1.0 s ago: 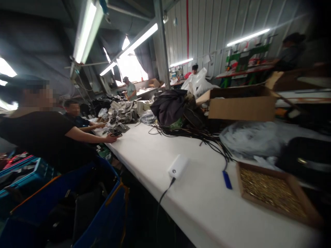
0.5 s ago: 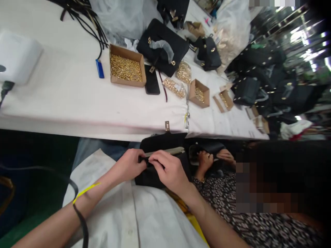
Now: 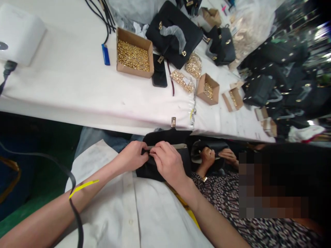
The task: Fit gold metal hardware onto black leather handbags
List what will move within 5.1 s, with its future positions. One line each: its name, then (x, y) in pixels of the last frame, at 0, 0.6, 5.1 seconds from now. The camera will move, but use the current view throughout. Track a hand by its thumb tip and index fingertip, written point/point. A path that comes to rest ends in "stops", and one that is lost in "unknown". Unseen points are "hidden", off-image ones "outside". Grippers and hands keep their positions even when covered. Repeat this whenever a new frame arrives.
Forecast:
black leather handbag with open flap: (164, 156) (163, 157) (144, 135)
left hand: (145, 154)/(147, 157) (147, 154)/(149, 158) (132, 157)/(129, 146)
right hand: (154, 152)/(152, 154) (155, 154)/(152, 157) (176, 128)/(167, 136)

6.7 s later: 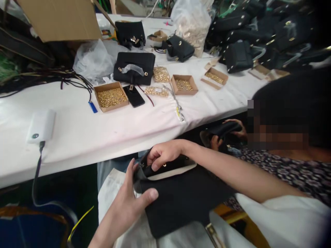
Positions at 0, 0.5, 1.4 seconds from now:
black leather handbag with open flap: (176, 189) (170, 182) (169, 178)
left hand: (154, 191)/(138, 161) (146, 170)/(136, 156) (149, 158)/(149, 155)
right hand: (154, 174)/(155, 172) (151, 163)/(154, 166) (154, 158)/(150, 159)

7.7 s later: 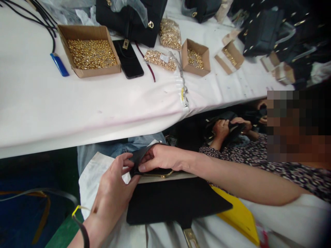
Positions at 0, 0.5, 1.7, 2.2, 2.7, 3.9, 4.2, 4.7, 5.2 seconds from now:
black leather handbag with open flap: (171, 187) (170, 186) (163, 180) (161, 179) (161, 176) (157, 172) (159, 173) (157, 177) (160, 175)
left hand: (136, 171)/(131, 157) (137, 175)/(132, 161) (132, 170)/(128, 159) (130, 170)/(128, 160) (131, 169)/(129, 165) (125, 158)/(126, 153) (127, 159)/(127, 156) (127, 161)/(130, 162) (131, 158)/(133, 156)
right hand: (139, 174)/(137, 168) (142, 178)/(139, 176) (134, 167)/(134, 168) (134, 167)/(133, 167) (138, 172)/(136, 172) (136, 165)/(130, 161) (137, 167)/(130, 169) (130, 167)/(125, 164) (137, 161)/(133, 160)

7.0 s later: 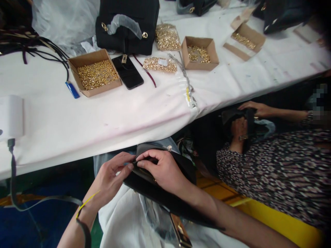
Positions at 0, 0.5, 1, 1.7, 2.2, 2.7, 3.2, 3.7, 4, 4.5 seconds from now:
black leather handbag with open flap: (165, 183) (168, 184) (171, 184) (172, 184) (171, 185) (173, 187) (169, 184) (167, 183) (164, 184) (163, 188)
left hand: (133, 165)/(139, 159) (136, 167)/(143, 163) (137, 165)/(139, 163) (136, 168)/(141, 167) (136, 168)/(142, 163) (138, 168)/(144, 163) (149, 171)/(151, 162) (151, 175)/(152, 166) (149, 176)/(149, 169) (144, 181)/(144, 183)
right hand: (139, 162)/(136, 162) (142, 169)/(140, 169) (145, 168)/(143, 169) (144, 167)/(144, 169) (145, 168)/(145, 171) (147, 166)/(145, 166) (151, 165)/(148, 159) (154, 167)/(151, 162) (151, 169)/(151, 164) (146, 174)/(149, 169)

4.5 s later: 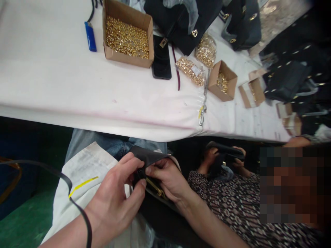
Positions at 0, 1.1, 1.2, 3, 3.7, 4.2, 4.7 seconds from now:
black leather handbag with open flap: (161, 194) (171, 187) (172, 188) (171, 185) (175, 184) (184, 190) (167, 198)
left hand: (143, 180)/(143, 183) (158, 174)/(159, 177) (158, 173)/(159, 178) (145, 144)/(155, 146) unknown
right hand: (144, 172)/(146, 168) (154, 167)/(151, 154) (154, 168)/(152, 154) (157, 175)/(152, 161) (167, 185)/(158, 171) (168, 163)/(170, 159) (153, 168)/(152, 168)

